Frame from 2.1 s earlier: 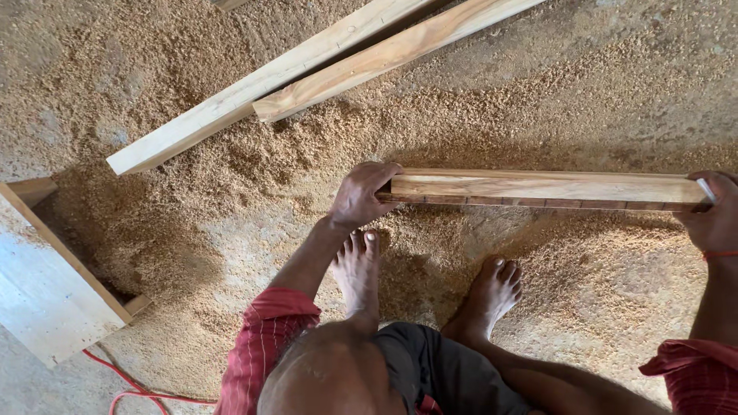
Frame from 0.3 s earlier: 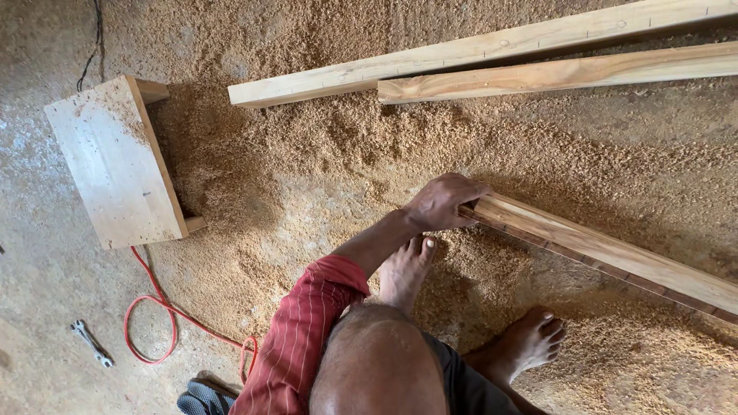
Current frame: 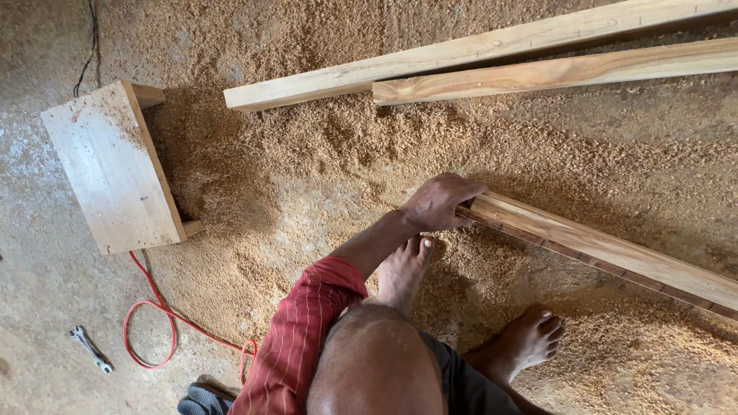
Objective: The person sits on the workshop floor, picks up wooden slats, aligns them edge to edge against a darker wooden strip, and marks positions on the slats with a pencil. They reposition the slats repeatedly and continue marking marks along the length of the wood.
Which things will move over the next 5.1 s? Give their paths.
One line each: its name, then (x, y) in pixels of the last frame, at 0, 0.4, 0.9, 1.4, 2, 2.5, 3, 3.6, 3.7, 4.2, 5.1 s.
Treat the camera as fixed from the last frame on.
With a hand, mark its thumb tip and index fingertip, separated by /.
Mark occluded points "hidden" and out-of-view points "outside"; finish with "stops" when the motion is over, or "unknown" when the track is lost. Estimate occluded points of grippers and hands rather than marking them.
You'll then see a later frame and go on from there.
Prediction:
blue and white pen: hidden hidden outside outside outside (574, 252) (551, 248) stops
light wooden slat: (646, 263) (649, 265) (688, 285) (695, 292) (696, 290) (700, 289) (685, 281) stops
dark marked wooden strip: (628, 277) (631, 278) (670, 299) (675, 305) (677, 303) (685, 304) (672, 299) stops
left hand: (489, 218)/(497, 185) (476, 227)/(486, 188) (489, 238)/(504, 203) (489, 233)/(498, 208) (489, 236)/(501, 208) (496, 230)/(504, 208) (493, 233)/(507, 209) stops

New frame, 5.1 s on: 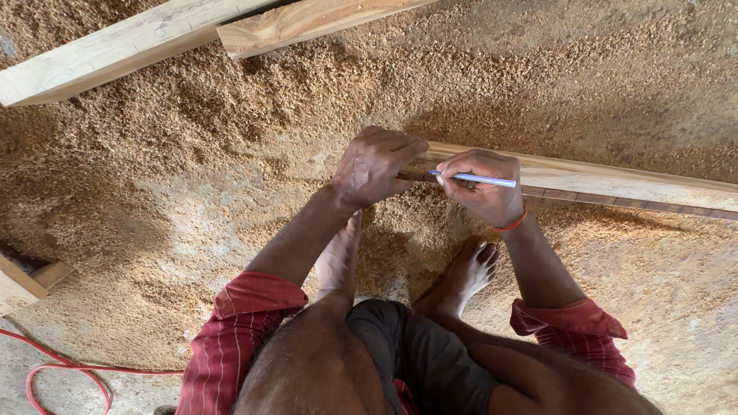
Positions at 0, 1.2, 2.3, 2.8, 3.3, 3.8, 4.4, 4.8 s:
blue and white pen: (473, 178) (483, 172) (506, 196) (508, 195) (508, 193) (509, 194) (528, 184) (556, 183)
light wooden slat: (588, 179) (586, 181) (597, 187) (594, 187) (595, 187) (597, 187) (602, 187) (608, 189)
dark marked wooden strip: (579, 197) (578, 198) (588, 205) (585, 205) (587, 205) (588, 205) (592, 206) (601, 208)
right hand: (440, 177)/(446, 172) (455, 169)/(459, 167) (474, 191)/(481, 187) (475, 189)/(482, 185) (475, 186)/(482, 183) (476, 186)/(483, 184) (500, 177)/(506, 174) (511, 196)/(534, 170)

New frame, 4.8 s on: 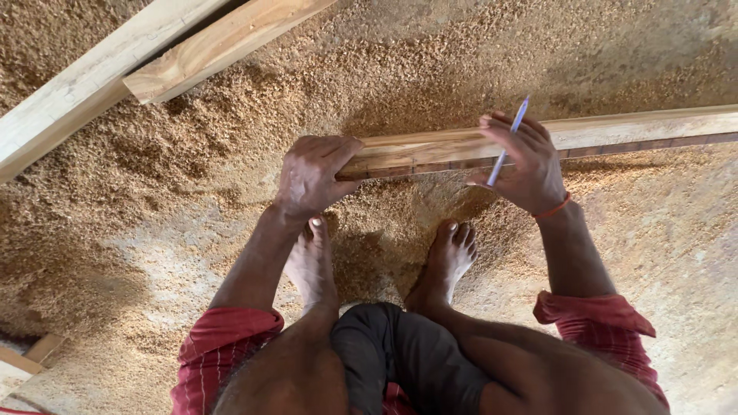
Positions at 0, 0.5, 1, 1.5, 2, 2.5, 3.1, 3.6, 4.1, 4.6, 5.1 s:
blue and white pen: (509, 141) (496, 143) (515, 145) (507, 158) (492, 158) (492, 157) (492, 158) (492, 158) (493, 158) (562, 155) (536, 165)
left hand: (364, 171)/(360, 144) (408, 174)/(406, 138) (420, 163)/(420, 142) (422, 166)/(420, 142) (423, 169)/(422, 139) (424, 170)/(423, 138) (424, 173)/(421, 141) stops
right hand: (470, 164)/(484, 133) (466, 169)/(474, 141) (480, 172)/(486, 135) (473, 166)/(480, 159) (462, 166)/(465, 162) (461, 164)/(465, 161) (462, 167)/(464, 161) (462, 163)/(464, 159) (463, 165)/(466, 159) (521, 156)/(532, 151) (505, 168)/(511, 164)

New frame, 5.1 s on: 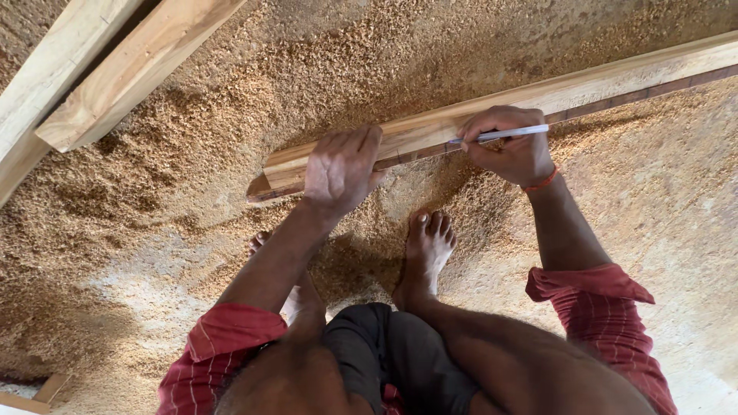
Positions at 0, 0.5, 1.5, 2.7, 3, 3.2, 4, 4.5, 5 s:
blue and white pen: (498, 135) (496, 134) (496, 131) (611, 148) (576, 137) (582, 118) (533, 102) (555, 99) (567, 85)
light wooden slat: (525, 104) (522, 105) (521, 105) (560, 99) (561, 104) (562, 97) (553, 90) (541, 94) (517, 95)
dark marked wooden strip: (522, 126) (519, 126) (518, 126) (552, 122) (553, 126) (555, 122) (550, 111) (538, 116) (515, 117)
left hand: (384, 164)/(375, 126) (385, 167)/(375, 126) (383, 167)/(373, 128) (374, 168)/(360, 142) (374, 167)/(363, 143) (373, 169)/(357, 146) (403, 144)/(396, 123) (448, 127)/(443, 111) (448, 119)/(454, 104)
right hand: (467, 143)/(471, 139) (464, 143)/(468, 139) (464, 141)/(467, 137) (572, 144)/(586, 130) (551, 143)/(568, 116) (545, 138)/(563, 102) (519, 127)/(524, 90) (536, 125)/(541, 89) (538, 97)/(535, 91)

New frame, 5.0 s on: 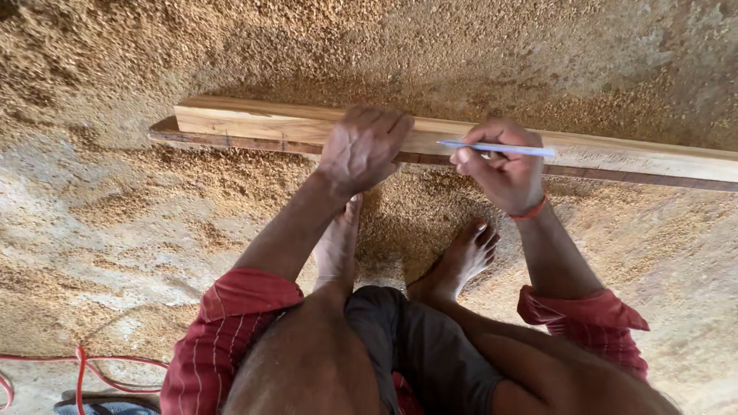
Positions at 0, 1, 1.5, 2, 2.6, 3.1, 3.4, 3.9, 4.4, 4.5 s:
blue and white pen: (497, 148) (474, 156) (474, 156) (474, 157) (473, 156) (474, 158) (473, 156) (473, 156) (533, 165) (526, 172)
left hand: (393, 138)/(401, 126) (395, 147)/(402, 123) (399, 149)/(403, 121) stops
right hand: (470, 149)/(469, 142) (444, 155)/(443, 149) (444, 154)/(443, 148) (445, 153)/(443, 148) (446, 154)/(444, 148) (446, 156)/(444, 149) (445, 153)/(443, 148) (447, 153)/(446, 147) (503, 160)/(506, 156) (496, 166)/(500, 161)

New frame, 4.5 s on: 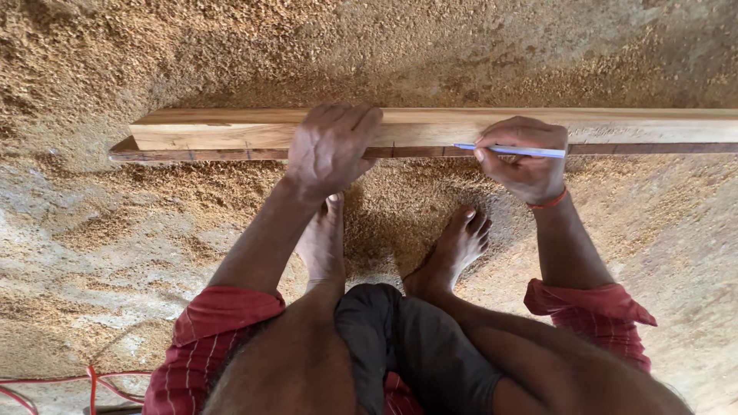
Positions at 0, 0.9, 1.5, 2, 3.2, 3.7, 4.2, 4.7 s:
blue and white pen: (510, 150) (498, 151) (497, 152) (496, 153) (498, 150) (537, 130) (509, 138) (509, 137)
light wooden slat: (434, 128) (433, 129) (433, 130) (432, 129) (433, 130) (429, 131) (430, 134) (419, 133)
left hand: (377, 144)/(372, 117) (371, 143)/(371, 116) (370, 146)/(371, 116) (371, 147)/(370, 117) (366, 146)/(369, 117) (365, 141)/(365, 121) (416, 154)/(427, 120) (434, 134)/(439, 118)
right hand: (478, 147)/(481, 141) (467, 149)/(469, 142) (467, 150)/(468, 143) (465, 152)/(467, 145) (470, 146)/(471, 142) (492, 158)/(518, 117) (478, 161)/(497, 130) (481, 159)/(498, 128)

